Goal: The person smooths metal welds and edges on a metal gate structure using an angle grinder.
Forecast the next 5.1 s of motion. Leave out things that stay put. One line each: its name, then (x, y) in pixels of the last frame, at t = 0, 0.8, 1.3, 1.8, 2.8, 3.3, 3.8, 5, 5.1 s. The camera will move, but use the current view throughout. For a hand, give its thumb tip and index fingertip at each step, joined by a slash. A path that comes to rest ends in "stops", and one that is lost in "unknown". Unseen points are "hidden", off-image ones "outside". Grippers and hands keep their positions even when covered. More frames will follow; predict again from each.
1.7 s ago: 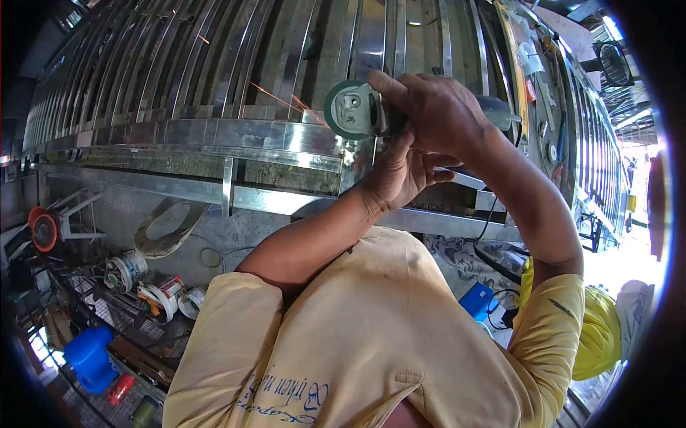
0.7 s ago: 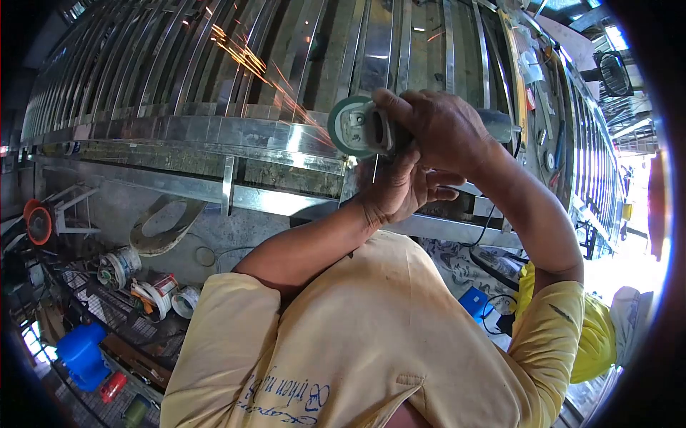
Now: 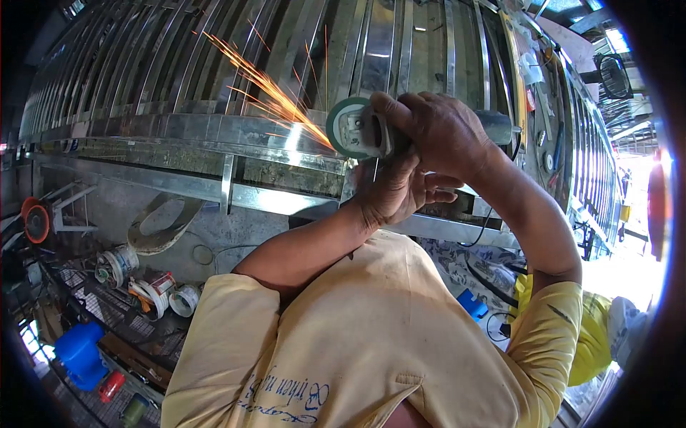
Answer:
green angle grinder: (386, 129) (384, 131) (381, 134) (395, 120) (370, 207) (359, 199) (360, 182) (364, 186) (361, 189)
left hand: (412, 143)/(452, 146) (414, 144)/(453, 150) (408, 148)/(453, 152) (418, 140)/(458, 144) (381, 246)/(387, 285) (366, 241)/(378, 275) unknown
right hand: (407, 136)/(379, 96) (410, 140)/(374, 97) (405, 134)/(375, 100) (416, 141)/(402, 88) (356, 234)/(407, 184) (348, 224)/(392, 175) (354, 212)/(394, 167) (356, 215)/(399, 167) (350, 217)/(395, 168)

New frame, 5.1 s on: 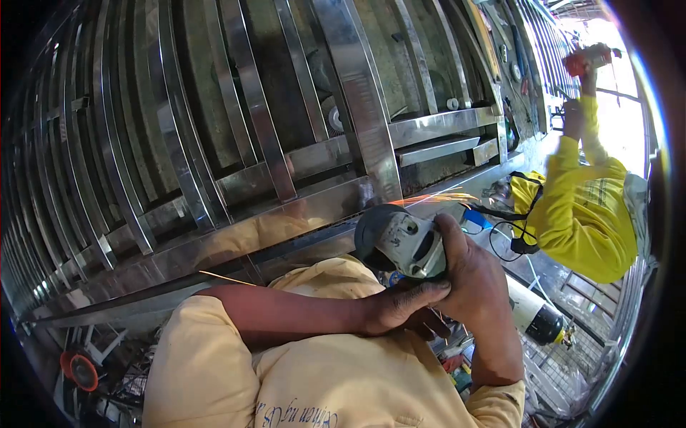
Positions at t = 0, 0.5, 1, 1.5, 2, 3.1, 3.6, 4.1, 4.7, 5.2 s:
green angle grinder: (415, 247) (412, 220) (410, 214) (402, 216) (401, 218) (416, 227) (416, 234) (410, 223) stops
left hand: (444, 282)/(456, 296) (449, 253)/(461, 266) (446, 250)/(459, 265) (441, 248)/(451, 267) (450, 248)/(456, 268) (449, 267)/(460, 285) (450, 269)/(458, 289) (447, 253)/(457, 280) stops
right hand: (421, 281)/(442, 219) (418, 255)/(442, 187) (416, 254)/(437, 185) (400, 252)/(424, 181) (399, 254)/(421, 183) (411, 265)/(442, 205) (413, 275)/(443, 209) (406, 266)/(434, 198) stops

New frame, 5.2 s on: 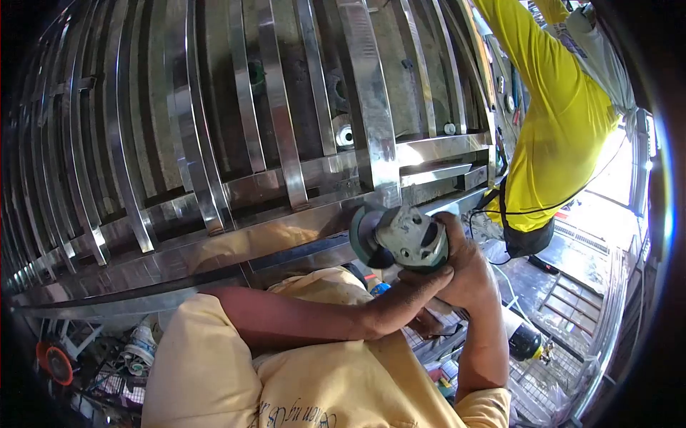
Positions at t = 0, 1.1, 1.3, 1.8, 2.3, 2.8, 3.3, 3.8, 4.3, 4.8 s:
green angle grinder: (414, 241) (415, 262) (417, 258) (419, 257) (417, 251) (416, 252) (412, 266) (410, 265) (414, 263) (417, 249)
left hand: (446, 268)/(450, 291) (442, 297)/(453, 316) (444, 291)/(457, 317) (449, 287)/(467, 308) (447, 287)/(470, 302) (448, 286)/(468, 303) (438, 301)/(459, 327) (438, 299)/(460, 320) (445, 299)/(460, 320) (443, 284)/(455, 305)
right hand: (408, 275)/(436, 219) (424, 296)/(447, 242) (429, 290)/(446, 236) (428, 290)/(449, 230) (431, 285)/(448, 232) (431, 287)/(448, 235) (430, 294)/(441, 239) (430, 289)/(437, 235) (428, 293)/(447, 235) (418, 280)/(444, 228)

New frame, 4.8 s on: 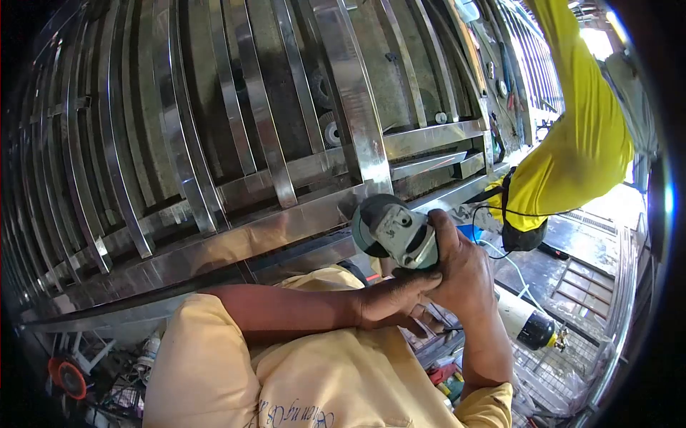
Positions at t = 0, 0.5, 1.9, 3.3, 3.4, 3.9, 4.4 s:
green angle grinder: (407, 239) (419, 262) (456, 375) (455, 369) (454, 369) (481, 340) (481, 302)
left hand: (437, 272)/(454, 294) (445, 296)/(448, 321) (337, 313)/(328, 302) (421, 388)/(431, 370) (419, 389)/(428, 371) (441, 365)/(458, 340) (447, 345)/(462, 315)
right hand: (410, 270)/(434, 215) (421, 294)/(451, 246) (462, 384)/(463, 362) (448, 391)/(457, 358) (445, 390)/(451, 357) (480, 370)/(486, 328) (470, 330)/(470, 299)

